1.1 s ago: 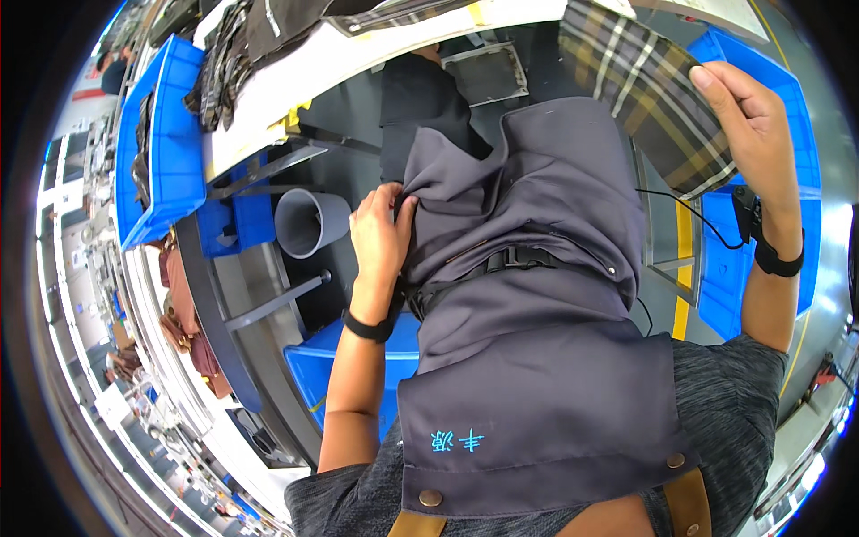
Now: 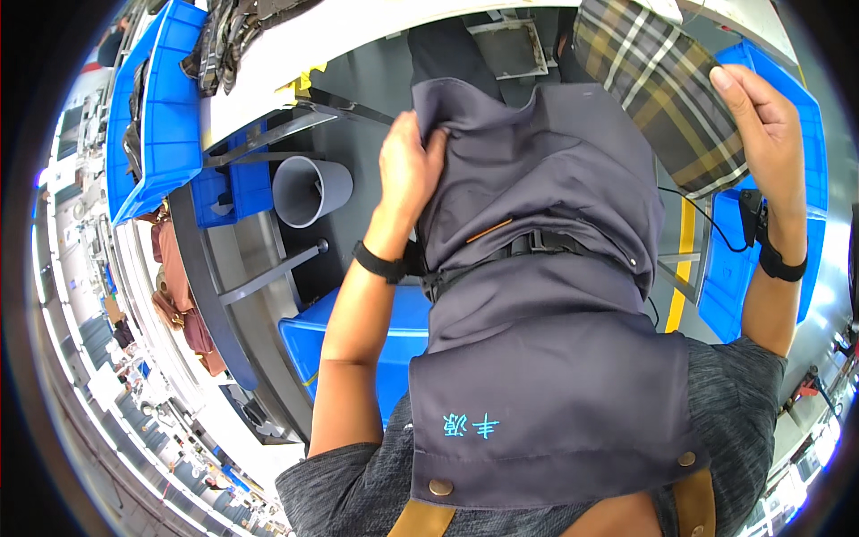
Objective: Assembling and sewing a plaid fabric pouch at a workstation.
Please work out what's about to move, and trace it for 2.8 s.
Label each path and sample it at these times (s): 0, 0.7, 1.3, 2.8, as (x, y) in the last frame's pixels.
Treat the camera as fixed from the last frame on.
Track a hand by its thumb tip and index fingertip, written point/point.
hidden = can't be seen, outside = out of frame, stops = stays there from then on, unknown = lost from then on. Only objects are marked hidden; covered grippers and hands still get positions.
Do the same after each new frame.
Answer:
plaid fabric piece: (660, 94) (570, 25) outside outside
left hand: (444, 132)/(427, 125) outside outside outside
right hand: (717, 82)/(708, 80) outside/(555, 4) outside outside

